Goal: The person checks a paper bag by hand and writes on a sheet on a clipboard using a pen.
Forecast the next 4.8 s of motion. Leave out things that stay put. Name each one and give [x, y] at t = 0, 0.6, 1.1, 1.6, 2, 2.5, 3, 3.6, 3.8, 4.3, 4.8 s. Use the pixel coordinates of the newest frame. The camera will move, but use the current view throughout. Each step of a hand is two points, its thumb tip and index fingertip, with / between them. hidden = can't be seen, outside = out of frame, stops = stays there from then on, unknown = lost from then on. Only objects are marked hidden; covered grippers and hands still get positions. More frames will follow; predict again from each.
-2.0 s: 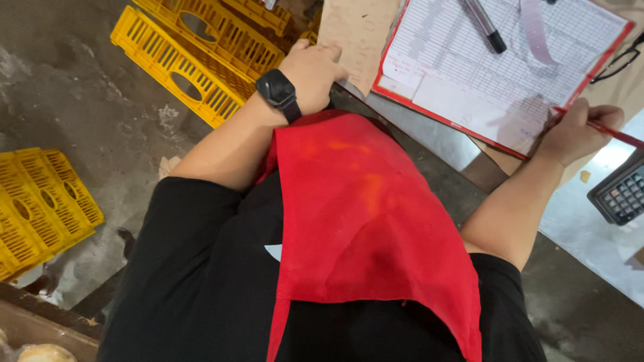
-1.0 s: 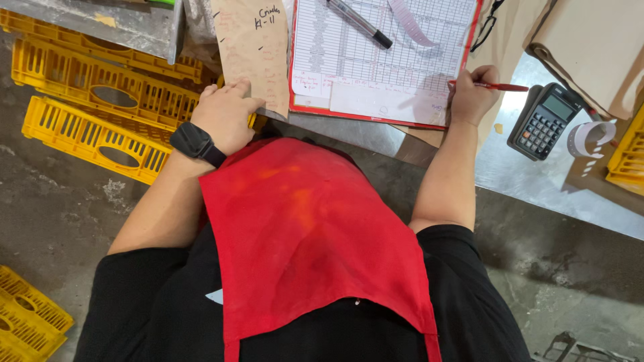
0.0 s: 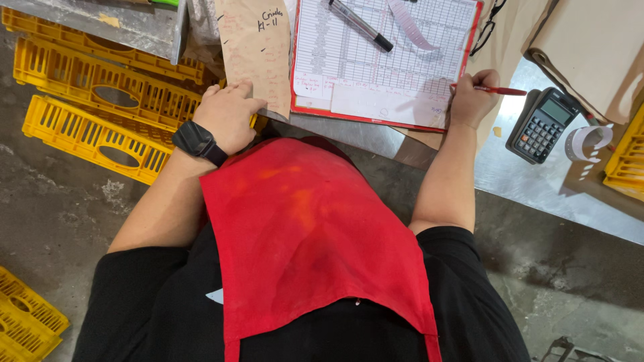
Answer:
red pen: [491, 89] [491, 90] [493, 90] [500, 93] [501, 99] [498, 91] [495, 87] [493, 126] [442, 140] [412, 146] [413, 146]
left hand: [252, 134]/[263, 105] [251, 132]/[263, 105] [251, 134]/[263, 105] [249, 134]/[262, 105] [251, 135]/[262, 107] [251, 131]/[263, 105] [250, 133]/[262, 106] [257, 133]/[263, 121] [255, 135]/[264, 117] [254, 141]/[263, 117] [251, 129]/[256, 106]
right hand: [469, 75]/[475, 83] [470, 77]/[475, 85] [471, 77]/[476, 83] [475, 77]/[482, 83] [486, 70]/[493, 82] [474, 76]/[481, 85] [473, 69]/[480, 77] [488, 93]/[491, 88] [440, 103]/[437, 105] [404, 125]/[409, 122] [402, 124]/[409, 121]

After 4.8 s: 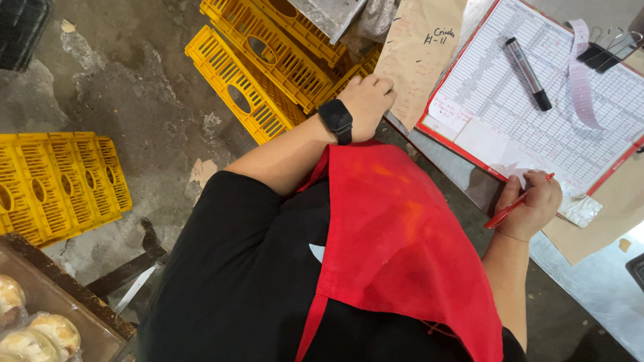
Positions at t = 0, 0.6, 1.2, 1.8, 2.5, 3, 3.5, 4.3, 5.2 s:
red pen: [517, 203] [518, 203] [514, 198] [513, 198] [509, 205] [517, 202] [515, 202] [532, 205] [596, 160]
left hand: [374, 117]/[389, 99] [373, 119]/[396, 92] [372, 129]/[398, 93] [375, 131]/[389, 101] [377, 130]/[388, 105] [385, 138]/[392, 106] [395, 107]/[401, 83] [398, 109]/[404, 80] [399, 112]/[407, 72]
right hand: [515, 178]/[527, 178] [517, 178]/[529, 178] [512, 171]/[526, 172] [511, 172]/[526, 172] [513, 174]/[527, 173] [514, 177]/[527, 178] [512, 179]/[524, 179] [540, 172]/[541, 166] [569, 133]/[578, 146]

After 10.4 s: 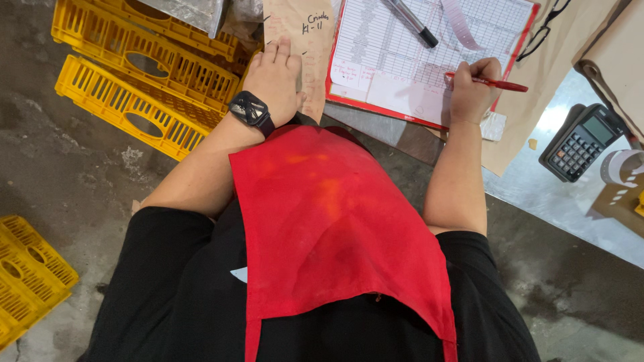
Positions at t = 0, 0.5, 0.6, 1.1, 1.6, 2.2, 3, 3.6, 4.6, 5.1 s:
left hand: [302, 97]/[294, 55] [303, 99]/[292, 70] [302, 101]/[293, 68] [302, 100]/[294, 67] [304, 95]/[299, 66] [300, 99]/[290, 62] [301, 100]/[291, 66] [303, 98]/[295, 58] stops

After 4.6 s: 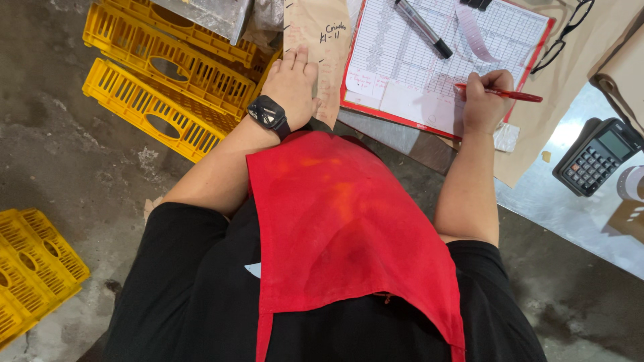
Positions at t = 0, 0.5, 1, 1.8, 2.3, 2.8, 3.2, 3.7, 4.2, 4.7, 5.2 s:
red pen: [500, 93] [500, 94] [500, 94] [502, 94] [501, 93] [511, 95] [535, 95] [506, 140] [492, 143] stops
left hand: [319, 102]/[312, 61] [319, 103]/[312, 61] [318, 103]/[312, 62] [317, 102]/[311, 62] [317, 103]/[310, 62] [316, 103]/[310, 63] [315, 104]/[308, 64] [313, 102]/[308, 74] stops
right hand: [474, 75]/[483, 85] [475, 76]/[484, 85] [475, 76]/[484, 86] [476, 77]/[485, 86] [478, 78]/[485, 86] [481, 80]/[490, 86] [540, 70]/[530, 84] [504, 112]/[504, 113] [494, 117]/[494, 118] [492, 117]/[491, 119] [491, 117]/[489, 119]

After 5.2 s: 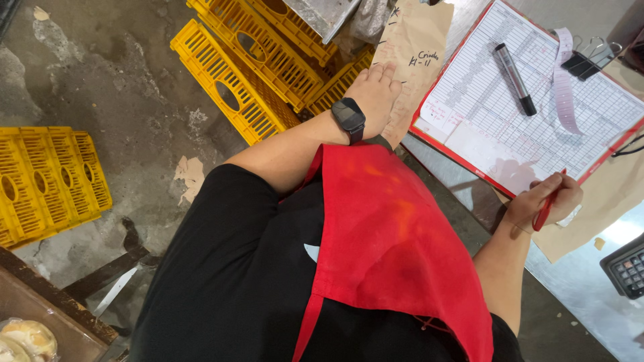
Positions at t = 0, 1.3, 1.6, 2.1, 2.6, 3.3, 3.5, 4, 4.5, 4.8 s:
red pen: [548, 201] [550, 199] [553, 198] [552, 196] [589, 214] [606, 214] [607, 203] [604, 187] stops
left hand: [386, 108]/[392, 85] [392, 130]/[398, 106] [392, 132]/[400, 105] [392, 133]/[397, 107] [392, 127]/[399, 107] [390, 131]/[415, 107] [393, 127]/[414, 105] [391, 132]/[415, 111] stops
right hand: [559, 178]/[556, 179] [562, 175]/[560, 175] [563, 174]/[560, 174] [561, 172]/[560, 172] [613, 197]/[592, 186] [622, 195]/[602, 189] [605, 169]/[611, 175] [592, 161]/[599, 170] [590, 158]/[603, 170] [595, 158]/[598, 170]

